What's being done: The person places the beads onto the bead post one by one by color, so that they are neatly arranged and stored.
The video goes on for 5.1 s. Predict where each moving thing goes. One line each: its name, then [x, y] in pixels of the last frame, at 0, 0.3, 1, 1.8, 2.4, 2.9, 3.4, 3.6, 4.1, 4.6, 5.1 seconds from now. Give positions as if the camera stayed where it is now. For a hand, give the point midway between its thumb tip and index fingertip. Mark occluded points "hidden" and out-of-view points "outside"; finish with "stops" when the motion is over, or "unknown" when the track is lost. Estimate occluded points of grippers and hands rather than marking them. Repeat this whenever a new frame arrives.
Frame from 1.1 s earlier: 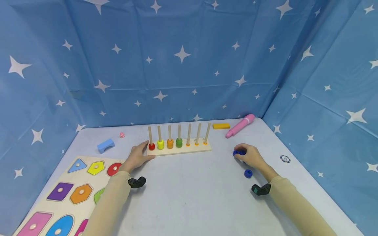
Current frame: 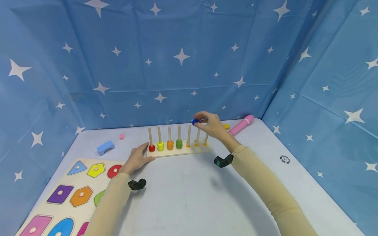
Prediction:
blue ring bead: [195, 122] [190, 124] [188, 145] stops
blue ring bead: [242, 154] [242, 154] [242, 154] [242, 154] [242, 154] [235, 138] [203, 119] [195, 121] [190, 125] [188, 141] [188, 141]
right hand: [197, 120] [191, 123] [208, 119] [244, 148] [245, 152] [238, 135] [207, 117] [198, 118] [192, 121] [214, 122] [249, 152]

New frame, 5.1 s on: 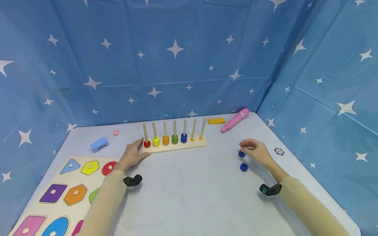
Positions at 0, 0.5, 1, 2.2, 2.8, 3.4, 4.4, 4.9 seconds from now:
blue ring bead: [242, 153] [242, 154] [229, 132] [185, 124] [184, 133] stops
blue ring bead: [244, 167] [244, 167] [244, 167] [244, 167] [244, 167] [244, 167] [243, 167] [221, 137]
right hand: [244, 146] [245, 151] [233, 130] [188, 116] [202, 118] [235, 147] [244, 164] [223, 134]

